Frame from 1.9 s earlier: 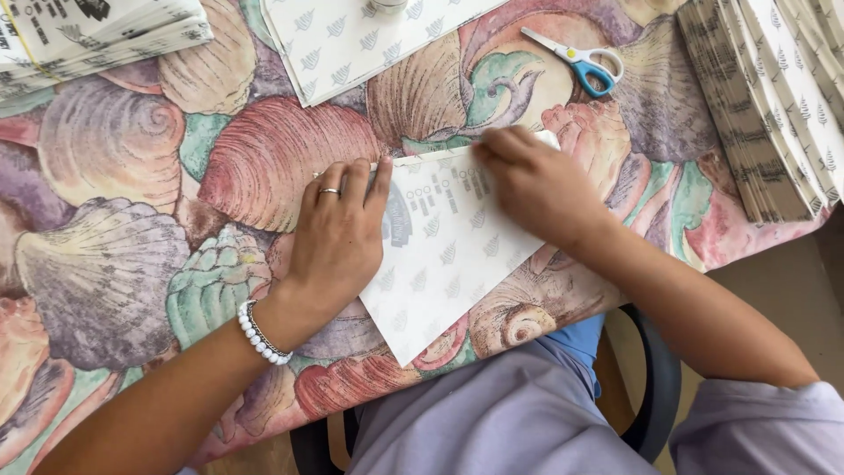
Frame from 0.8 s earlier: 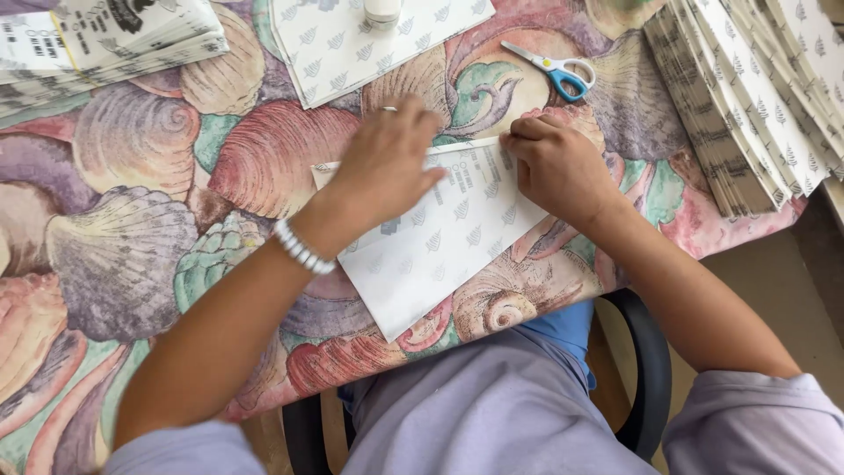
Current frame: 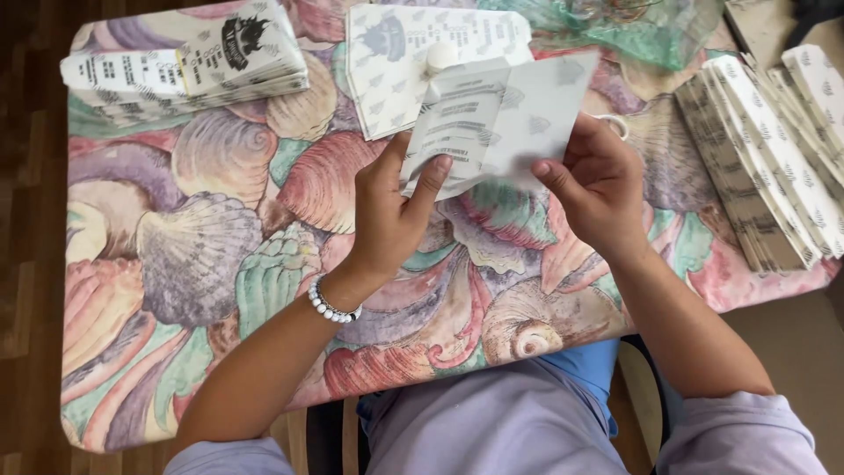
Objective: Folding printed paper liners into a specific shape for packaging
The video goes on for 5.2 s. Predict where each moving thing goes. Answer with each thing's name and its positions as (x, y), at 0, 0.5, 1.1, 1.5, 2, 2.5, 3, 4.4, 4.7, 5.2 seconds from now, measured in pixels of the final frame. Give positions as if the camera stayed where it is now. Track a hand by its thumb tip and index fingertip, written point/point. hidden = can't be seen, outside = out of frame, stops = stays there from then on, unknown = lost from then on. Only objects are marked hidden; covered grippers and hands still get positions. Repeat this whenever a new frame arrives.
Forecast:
white printed paper liner: (498, 121) (470, 127) (513, 217) (493, 220) (534, 223) (524, 225) (527, 229) (515, 230) stops
left hand: (445, 158)/(444, 144) (427, 161)/(424, 147) (418, 209)/(418, 181) (404, 205)/(417, 193) (423, 253)/(439, 243) (432, 271)/(435, 254) (432, 270)/(434, 258) (418, 271)/(432, 267) (432, 279)/(439, 267) (425, 271)/(431, 274)
right hand: (536, 166)/(548, 108) (524, 167)/(533, 152) (522, 169)/(511, 163) (486, 183)/(477, 164) (480, 288)/(472, 276) (479, 283)/(471, 276) (481, 288)/(474, 282) (538, 268)/(528, 257) (551, 264)/(544, 256) (558, 265)/(549, 256)

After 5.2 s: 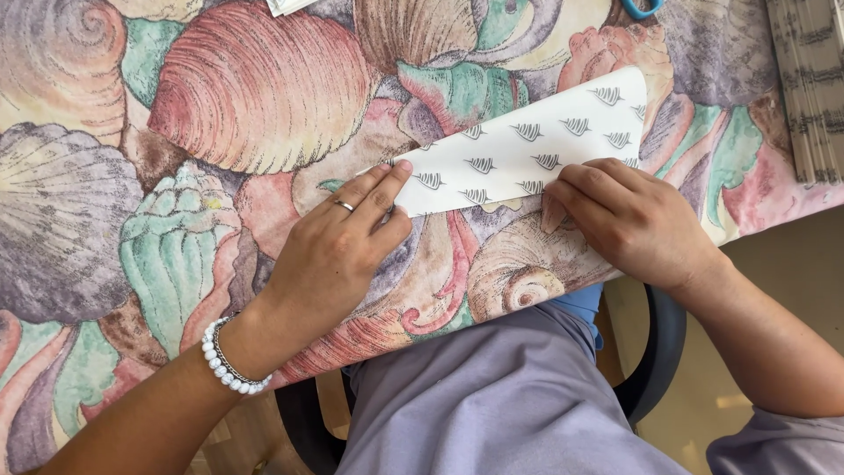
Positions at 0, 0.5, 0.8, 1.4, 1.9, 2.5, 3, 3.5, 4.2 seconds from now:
white printed paper liner: (514, 154) (524, 151) (516, 152) (519, 153) (506, 152) (507, 150) (512, 148) (512, 147) (497, 151)
left hand: (388, 222)/(397, 223) (390, 225)/(400, 219) (391, 223)/(398, 219) (381, 221)/(400, 214) (375, 228)/(401, 215) (381, 228)/(441, 210) (400, 218)/(433, 211) (413, 219)/(441, 200) (404, 224)/(468, 197)
right hand: (566, 195)/(554, 183) (502, 214)/(489, 198) (554, 196)/(536, 184) (547, 199)/(540, 183) (498, 145)/(467, 130) (552, 185)/(547, 188) (577, 189)/(570, 180) (533, 194)/(525, 169) (586, 129)/(596, 115)

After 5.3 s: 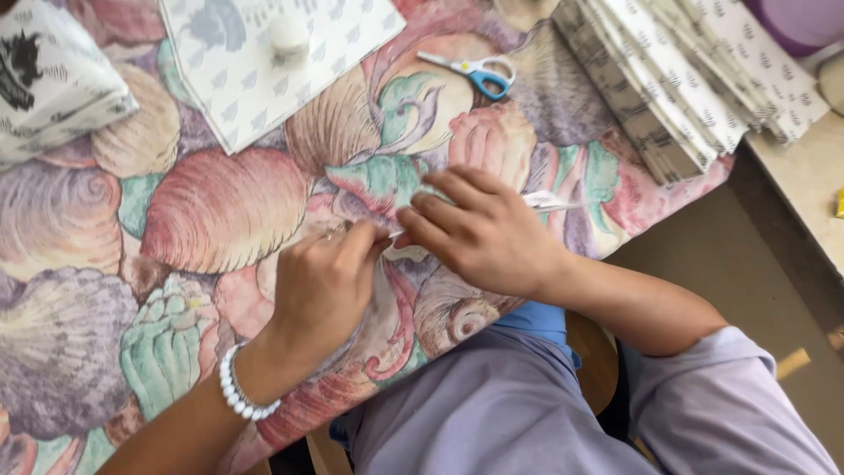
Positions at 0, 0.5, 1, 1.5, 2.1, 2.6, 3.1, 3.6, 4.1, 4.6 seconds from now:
white printed paper liner: (534, 202) (462, 207) (546, 193) outside stops
white printed paper liner: (270, 59) (270, 59) (270, 59) (270, 59) (276, 40) (275, 42) (274, 39) (271, 21) stops
left hand: (376, 237)/(376, 240) (355, 267)/(349, 266) (441, 241)/(435, 229) (276, 156)/(253, 113) (251, 122)/(245, 117) (251, 133)/(210, 120) (245, 136)/(251, 130) (259, 131)/(228, 111) (248, 129)/(260, 125) (142, 66)/(133, 66)
right hand: (400, 237)/(404, 212) (674, 159)/(665, 158) (538, 225)/(563, 222) outside (282, 113)/(294, 115) (286, 84)/(260, 68) (278, 117)/(263, 112) (283, 64)/(272, 56) (279, 76)/(275, 71) (276, 93)/(246, 22)

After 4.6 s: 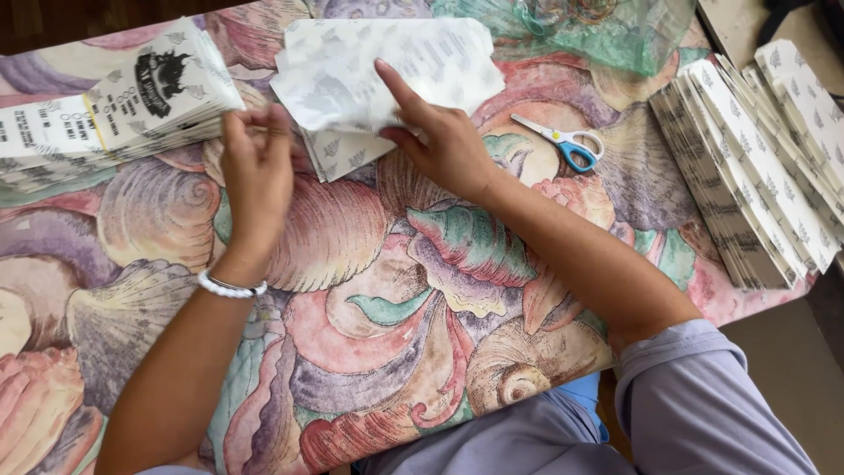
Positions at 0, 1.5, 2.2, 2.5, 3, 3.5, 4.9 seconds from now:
white printed paper liner: (385, 73) (353, 198) (370, 231) (371, 222) (362, 206) (360, 225) (445, 315)
left hand: (283, 111)/(265, 100) (259, 237)/(251, 214) (253, 254)/(263, 246) (247, 263)/(256, 247) (243, 251)/(255, 272) (246, 262)/(260, 280) (362, 245)/(361, 244)
right hand: (380, 138)/(376, 80) (466, 186)/(491, 113) (477, 188)/(501, 121) (473, 195)/(504, 121) (466, 204)/(505, 121) (446, 203)/(461, 147) (437, 229)/(428, 223)

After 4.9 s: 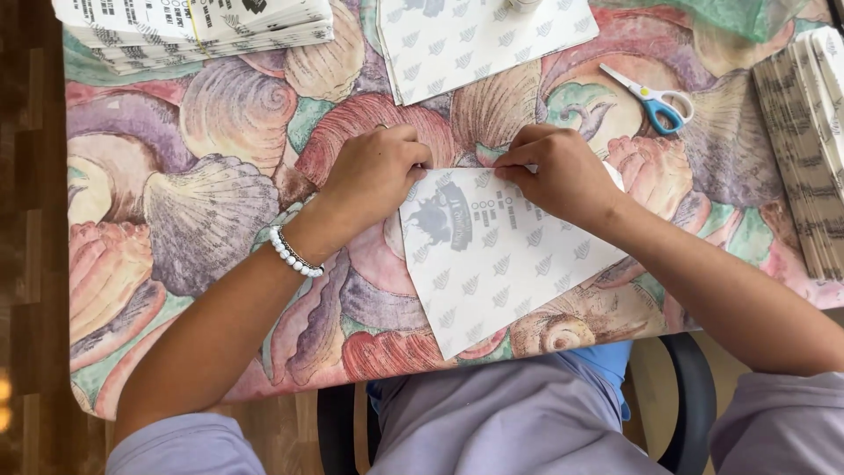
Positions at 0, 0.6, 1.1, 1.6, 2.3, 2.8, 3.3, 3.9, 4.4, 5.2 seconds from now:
left hand: (422, 174)/(422, 174) (419, 171)/(416, 175) (427, 179)/(429, 178) (386, 165)/(384, 168) (440, 211)/(458, 171) (436, 219)/(466, 178) (440, 216)/(481, 178) (439, 208)/(473, 174) (438, 207)/(469, 172) (443, 197)/(464, 173)
right hand: (501, 169)/(493, 161) (513, 172)/(498, 171) (507, 178)/(489, 177) (508, 183)/(473, 176) (573, 167)/(557, 168) (574, 191)/(542, 181) (574, 187)/(546, 180) (648, 189)/(618, 180) (550, 192)/(543, 191) (593, 181)/(581, 179)

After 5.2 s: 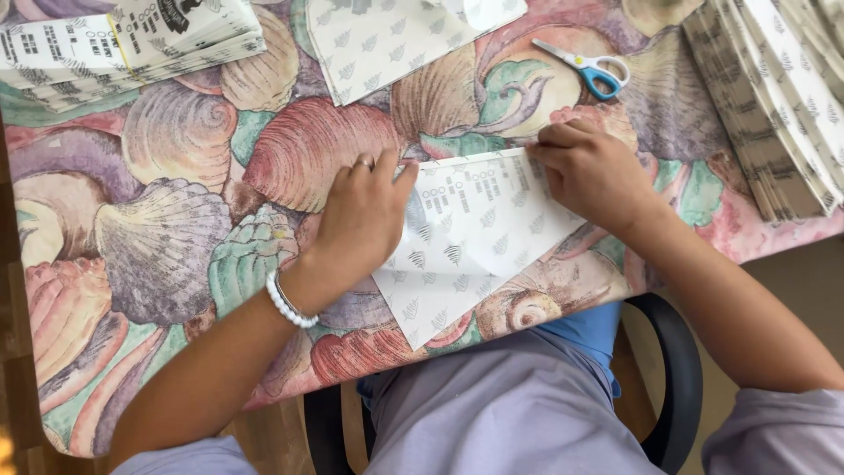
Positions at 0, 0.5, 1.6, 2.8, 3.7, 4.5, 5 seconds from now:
white printed paper liner: (464, 235) (462, 233) (547, 202) (515, 205) (513, 213) (509, 216) (506, 216)
left hand: (394, 192)/(411, 166) (473, 179)/(471, 151) (347, 215)/(339, 112) (386, 241)/(399, 233) (406, 264)/(408, 256) (400, 264)/(413, 259) (413, 267)/(417, 264)
right hand: (540, 156)/(529, 155) (541, 146)/(546, 140) (543, 165)/(546, 144) (471, 295)/(454, 281) (461, 259)/(461, 260) (520, 257)/(504, 248) (539, 253)/(526, 245)

